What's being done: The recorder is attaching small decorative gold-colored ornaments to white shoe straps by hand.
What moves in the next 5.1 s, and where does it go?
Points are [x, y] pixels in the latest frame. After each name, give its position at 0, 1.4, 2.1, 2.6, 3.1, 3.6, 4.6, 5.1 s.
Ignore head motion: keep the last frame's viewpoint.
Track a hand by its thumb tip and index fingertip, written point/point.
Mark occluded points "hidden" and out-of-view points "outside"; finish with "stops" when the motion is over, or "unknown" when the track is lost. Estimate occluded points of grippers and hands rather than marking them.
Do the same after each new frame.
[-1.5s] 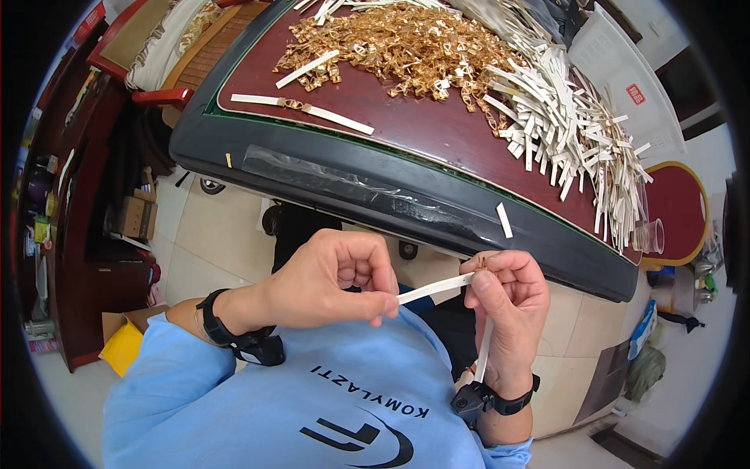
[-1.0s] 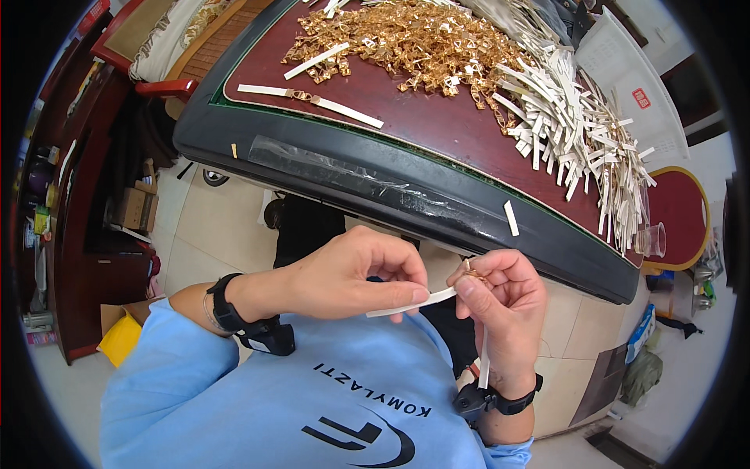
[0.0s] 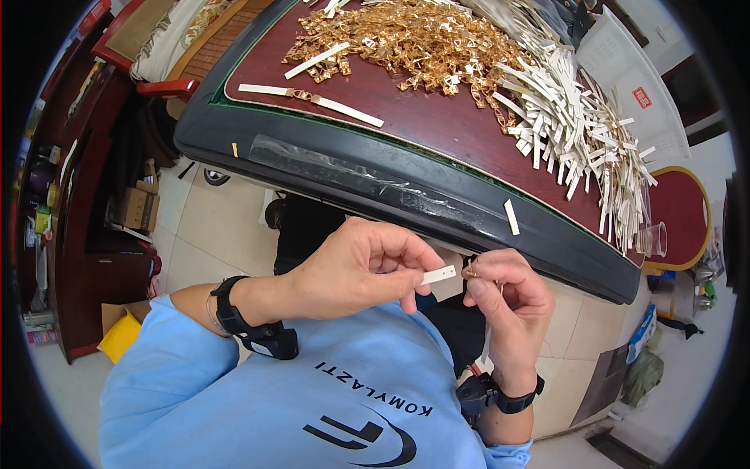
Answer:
white shoe strap: [435, 276] [437, 323] [426, 289] [399, 294] [391, 303] [387, 322] [378, 330] [408, 337]
gold ornament with white strap attached: [471, 272] [432, 342] [447, 305] [440, 307] [426, 318] [429, 337] [413, 339] [429, 342]
left hand: [423, 282]/[441, 268] [419, 333]/[426, 328] [419, 298]/[435, 292] [406, 297]/[419, 293] [406, 320]/[421, 301] [401, 337]/[414, 322] [399, 342]/[399, 332] [389, 336]/[392, 330]
right hand: [473, 283]/[475, 268] [431, 346]/[438, 333] [445, 311]/[449, 300] [434, 312]/[438, 304] [428, 321]/[431, 315] [420, 341]/[424, 330] [422, 341]/[422, 333] [426, 343]/[433, 342]

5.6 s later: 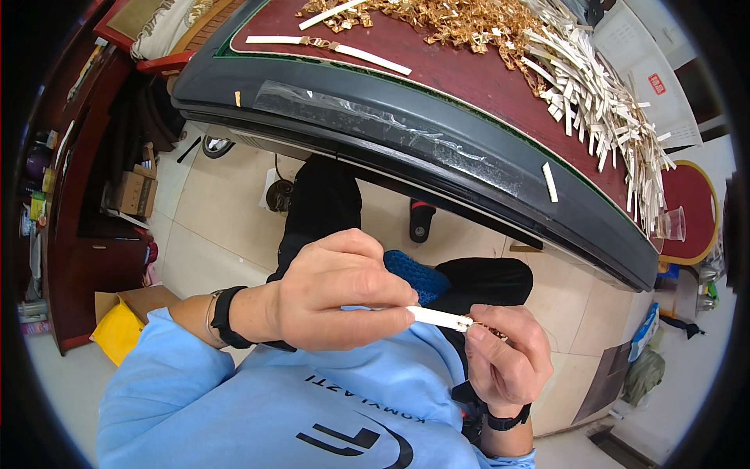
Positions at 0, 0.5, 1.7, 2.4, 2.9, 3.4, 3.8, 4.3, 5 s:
white shoe strap: [431, 317] [408, 254] [377, 226] [363, 213] [351, 221] [339, 273] [337, 262] [402, 200] [382, 255]
gold ornament with white strap attached: [483, 327] [472, 287] [441, 270] [426, 263] [427, 259] [441, 273] [431, 260] [464, 260] [452, 274]
left hand: [396, 311]/[409, 316] [421, 295]/[444, 266] [416, 262]/[435, 255] [433, 281]/[442, 270] [430, 274]/[444, 268] [436, 280]/[452, 275] [433, 270]/[444, 269] [430, 256]/[448, 266] [436, 261]/[438, 284]
right hand: [461, 329]/[472, 326] [466, 294]/[476, 288] [457, 297]/[464, 270] [452, 291]/[453, 271] [450, 282]/[453, 262] [451, 282]/[460, 267] [448, 277]/[450, 262] [479, 278]/[479, 268] [455, 283]/[461, 260]

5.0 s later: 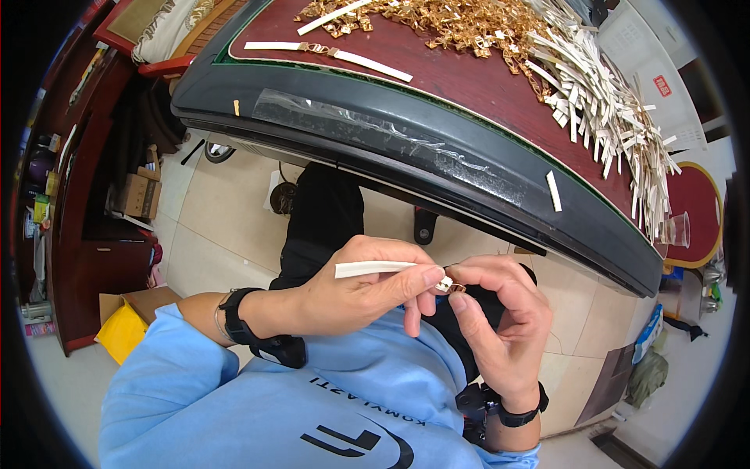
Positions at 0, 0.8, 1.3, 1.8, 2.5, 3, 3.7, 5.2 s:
white shoe strap: [384, 267] [384, 268] [384, 251] [384, 278] [386, 238] [397, 223] hidden hidden
gold ornament with white strap attached: [455, 287] [445, 288] [445, 284] [454, 289] [444, 274] [457, 264] hidden hidden
left hand: [438, 275]/[440, 297] [422, 290]/[442, 290] [422, 294]/[441, 284] [433, 294]/[449, 281] [423, 277]/[442, 274] [437, 267]/[445, 264] [450, 166]/[465, 166] [455, 182]/[469, 195]
right hand: [457, 296]/[464, 273] [444, 293]/[450, 277] [441, 291]/[450, 274] [441, 289]/[456, 275] [452, 281]/[448, 262] [468, 275]/[460, 258] [683, 161]/[687, 150] [526, 246]/[518, 230]

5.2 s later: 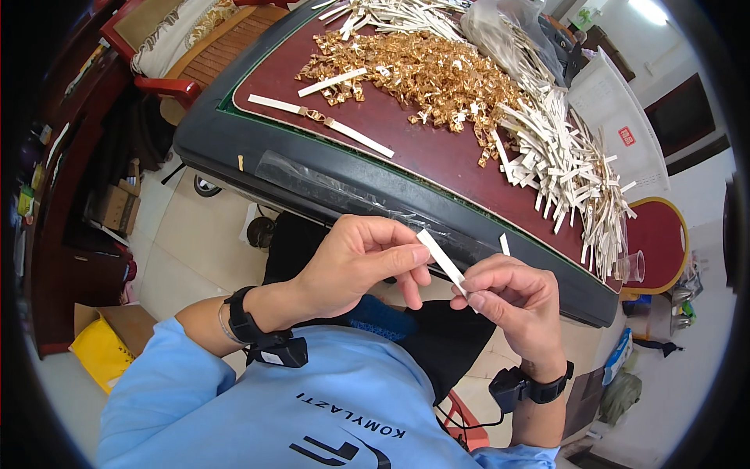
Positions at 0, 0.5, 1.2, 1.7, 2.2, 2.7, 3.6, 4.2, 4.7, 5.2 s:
white shoe strap: [443, 261] [444, 283] [462, 299] [453, 339] [446, 301] [437, 286] [477, 225] [496, 166] [503, 173] [486, 293]
gold ornament: [484, 157] [484, 157] [484, 157] [484, 157] [484, 157] [484, 157] [484, 157] [479, 161] [485, 179] [439, 305]
left hand: [420, 252]/[430, 260] [417, 270]/[427, 275] [417, 319]/[422, 320] [442, 303]/[438, 301] [421, 278]/[426, 278] [418, 282]/[426, 282] [439, 254]/[446, 253] [413, 242]/[420, 243] [411, 238]/[419, 233] [427, 302]/[428, 290]
right hand: [472, 299]/[466, 287] [472, 314]/[468, 295] [497, 285]/[495, 271] [451, 313]/[470, 262] [434, 312]/[454, 277] [439, 302]/[450, 280] [486, 235]/[486, 228] [481, 170]/[492, 167] [488, 182]/[491, 190] [450, 309]/[451, 307]

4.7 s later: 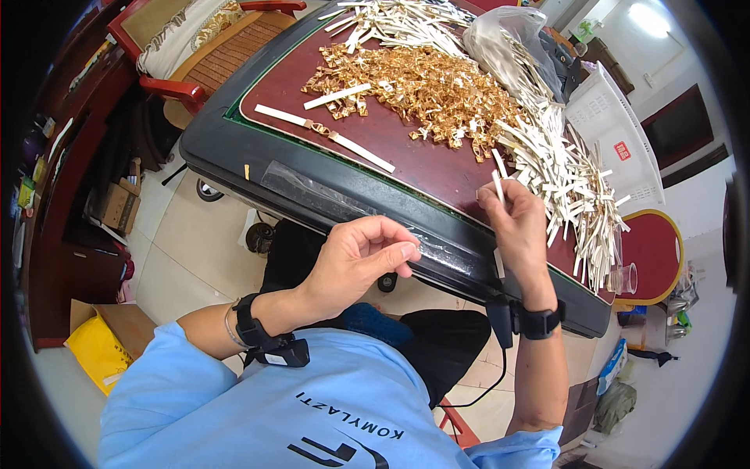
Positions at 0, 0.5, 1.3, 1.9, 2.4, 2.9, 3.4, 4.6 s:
white shoe strap: [498, 188] [478, 302] [453, 349] [417, 358] [410, 357] [408, 357] [405, 357] [422, 359]
gold ornament: [480, 193] [433, 312] [405, 364] [395, 352] [389, 351] [394, 353] [391, 352] [389, 348]
left hand: [408, 249]/[416, 245] [422, 309]/[423, 298] [397, 380]/[406, 370] [390, 367]/[400, 358] [390, 365]/[393, 359] stops
right hand: [483, 196]/[486, 204] [444, 316]/[445, 315] [447, 351]/[437, 335] [415, 364]/[412, 352] [412, 365]/[409, 355] [411, 365]/[410, 355] stops

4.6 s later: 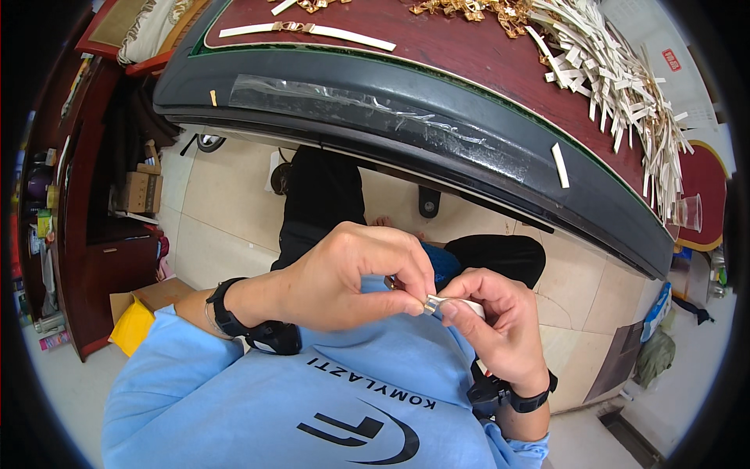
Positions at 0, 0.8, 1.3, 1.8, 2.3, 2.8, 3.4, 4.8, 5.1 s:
white shoe strap: [464, 306] [473, 311] hidden hidden hidden [610, 262] [481, 324] [452, 353] [449, 342]
gold ornament: [412, 297] [440, 297] [475, 289] [506, 274] [629, 162] [592, 194] [509, 255] [467, 287] [469, 289]
white shoe strap: hidden hidden hidden hidden [616, 134] [619, 153] [448, 227] [429, 321] [423, 328]
left hand: [415, 310]/[418, 304] [422, 298]/[429, 290] [455, 295]/[458, 286] [483, 273]/[500, 264] [453, 253]/[472, 244] [435, 245]/[451, 234] [439, 239]/[449, 237] [425, 325]/[419, 329] [418, 333]/[416, 327]
right hand: [441, 313]/[441, 300] [441, 310]/[452, 298] [482, 298]/[483, 270] [493, 287]/[501, 220] [616, 149]/[620, 145] [642, 189]/[634, 207] [495, 264]/[484, 264] [445, 310]/[442, 292] [439, 311]/[436, 297]

